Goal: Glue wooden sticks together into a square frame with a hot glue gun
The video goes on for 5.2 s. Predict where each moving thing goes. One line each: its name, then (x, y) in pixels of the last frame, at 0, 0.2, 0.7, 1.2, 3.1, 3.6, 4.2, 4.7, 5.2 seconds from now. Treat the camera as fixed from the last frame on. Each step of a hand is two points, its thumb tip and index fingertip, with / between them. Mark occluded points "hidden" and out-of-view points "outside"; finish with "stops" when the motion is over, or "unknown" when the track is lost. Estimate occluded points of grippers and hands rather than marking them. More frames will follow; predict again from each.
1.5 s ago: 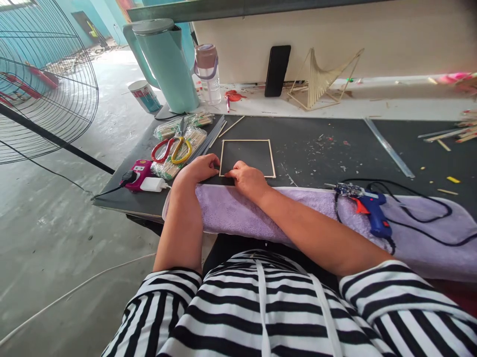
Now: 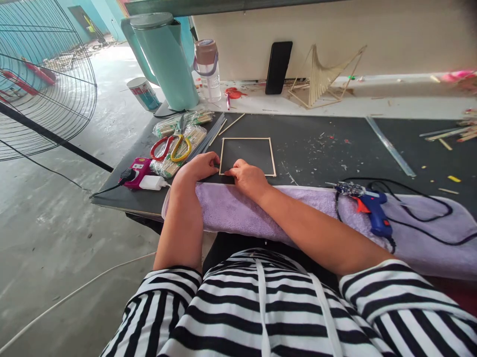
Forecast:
blue hot glue gun: (371, 206) (371, 206) (371, 206) (371, 206) (369, 206) (355, 146) (249, 164) (245, 170) (243, 171)
right hand: (234, 175)/(226, 177) (234, 175)/(226, 176) (234, 176)/(226, 176) (234, 175)/(225, 176) (371, 211)/(374, 209) (344, 172)/(337, 155) (251, 180)/(247, 173) (245, 182)/(247, 179) (245, 183)/(241, 175)

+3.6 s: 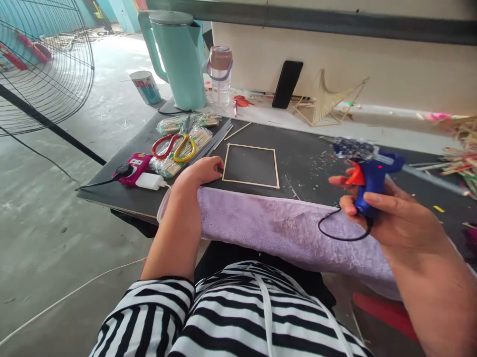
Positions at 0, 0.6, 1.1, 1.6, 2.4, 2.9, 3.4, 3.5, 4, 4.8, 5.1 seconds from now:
blue hot glue gun: (370, 171) (258, 174) (251, 179) stops
right hand: (353, 193)/(348, 176) (258, 190)/(253, 183) (250, 192)/(251, 188) (249, 192)/(246, 184) (250, 190)/(248, 183) (249, 191)/(248, 184) (250, 192)/(248, 185) (249, 192)/(247, 184) (251, 193)/(249, 186) stops

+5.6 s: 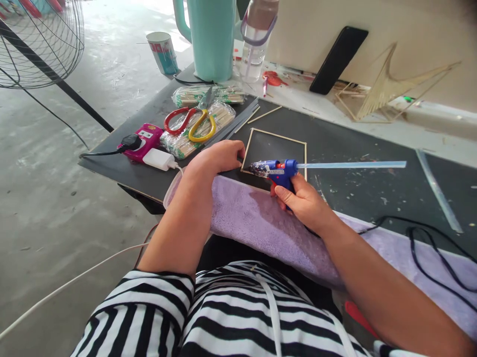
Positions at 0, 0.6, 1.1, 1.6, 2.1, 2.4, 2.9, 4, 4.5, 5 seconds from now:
blue hot glue gun: (280, 172) (283, 173) (282, 173) (329, 161) outside (467, 258) hidden (445, 263) stops
right hand: (273, 186)/(273, 181) (274, 189)/(274, 184) (273, 189)/(272, 182) (312, 174)/(306, 167) (440, 246)/(424, 250) (431, 245)/(418, 256) (386, 232)/(382, 236) (303, 170)/(305, 157) (303, 168)/(306, 154) (299, 169)/(304, 155)

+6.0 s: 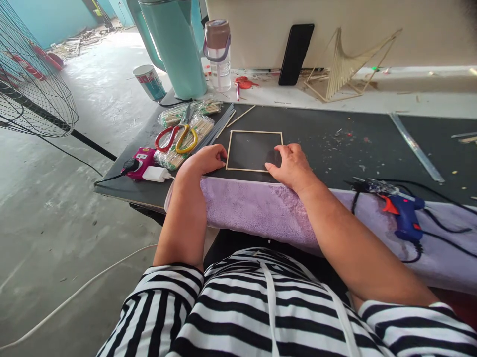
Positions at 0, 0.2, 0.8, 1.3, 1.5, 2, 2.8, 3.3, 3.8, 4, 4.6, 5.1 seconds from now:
blue hot glue gun: (401, 208) (401, 208) (401, 208) (401, 208) (401, 208) (401, 208) (397, 201) (421, 165) (267, 156) (263, 162) (255, 164) (253, 165)
right hand: (267, 165)/(274, 148) (266, 165)/(273, 149) (265, 166)/(273, 150) (265, 166)/(273, 150) (265, 166)/(273, 150) (320, 131)/(329, 101) (388, 206)/(399, 210) (407, 181)/(400, 175) (263, 177)/(266, 158) (260, 181)/(258, 163) (255, 180)/(251, 165) (254, 182)/(249, 168)

